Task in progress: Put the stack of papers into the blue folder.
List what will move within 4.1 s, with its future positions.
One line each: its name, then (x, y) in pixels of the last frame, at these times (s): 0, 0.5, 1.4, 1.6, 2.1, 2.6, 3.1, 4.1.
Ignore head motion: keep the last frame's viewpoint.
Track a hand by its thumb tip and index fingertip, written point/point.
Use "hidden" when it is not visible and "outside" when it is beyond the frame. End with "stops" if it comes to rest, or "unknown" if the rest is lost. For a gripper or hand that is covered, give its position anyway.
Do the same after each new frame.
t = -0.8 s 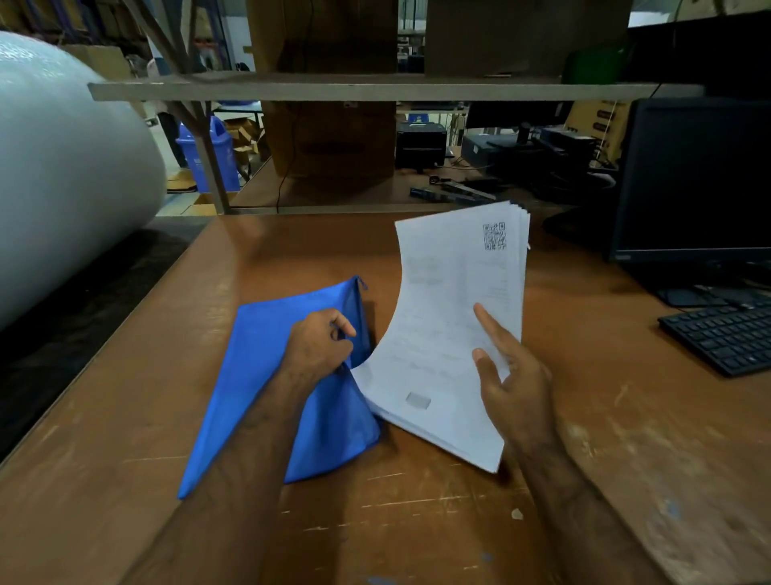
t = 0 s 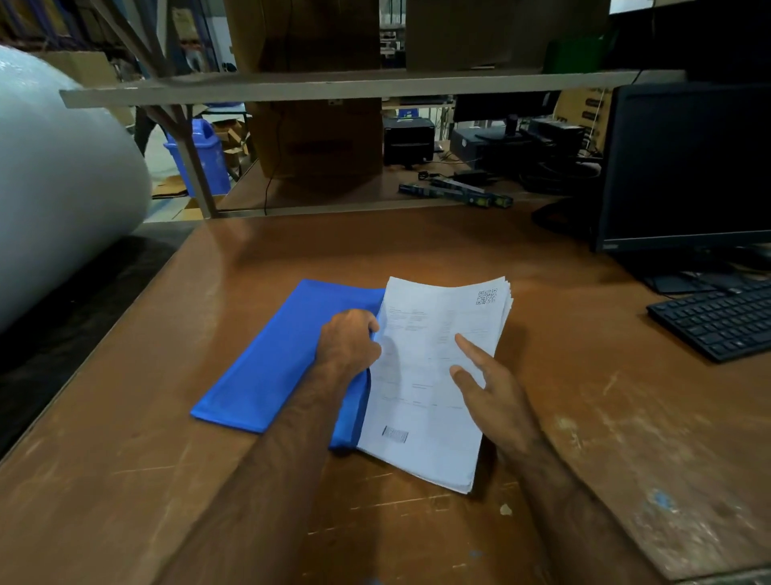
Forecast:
blue zip folder: (293, 358) (300, 363) (301, 359) (315, 366) (324, 377) (341, 382) (370, 337) (369, 337)
stack of white papers: (431, 376) (435, 374) (426, 366) (419, 373) (410, 375) (408, 358) (363, 263) (365, 260)
left hand: (368, 343)/(374, 329) (370, 351)/(374, 332) (367, 341)/(376, 293) (385, 336)/(393, 295) (391, 349)/(389, 302) (391, 342)/(391, 294) (332, 270)/(321, 231) (330, 243)/(335, 199)
right hand: (448, 367)/(452, 336) (466, 346)/(457, 315) (455, 341)/(445, 309) (434, 340)/(427, 308) (407, 344)/(411, 310) (413, 333)/(408, 318) (359, 228)/(362, 243) (382, 239)/(365, 232)

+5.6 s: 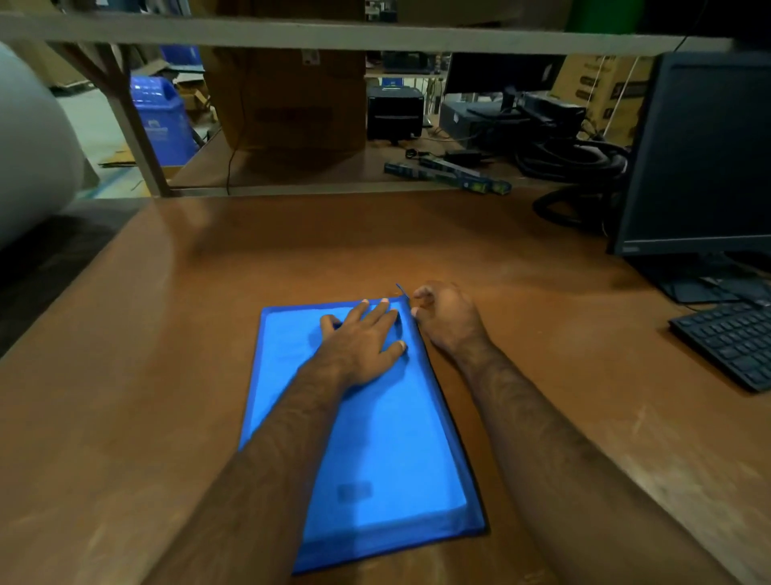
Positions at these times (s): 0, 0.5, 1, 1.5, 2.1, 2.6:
blue zip folder: (361, 422) (359, 402) (360, 396) (341, 389) (347, 395) (361, 360)
left hand: (403, 340)/(394, 307) (409, 317)/(405, 288) (408, 318)/(404, 289) (416, 373)/(419, 339) (402, 365)/(395, 333) (364, 343)/(354, 315)
right hand: (418, 315)/(416, 301) (419, 288)/(423, 285) (436, 353)/(439, 347) (454, 397)/(443, 394) (429, 417)/(418, 389) (370, 336)/(385, 307)

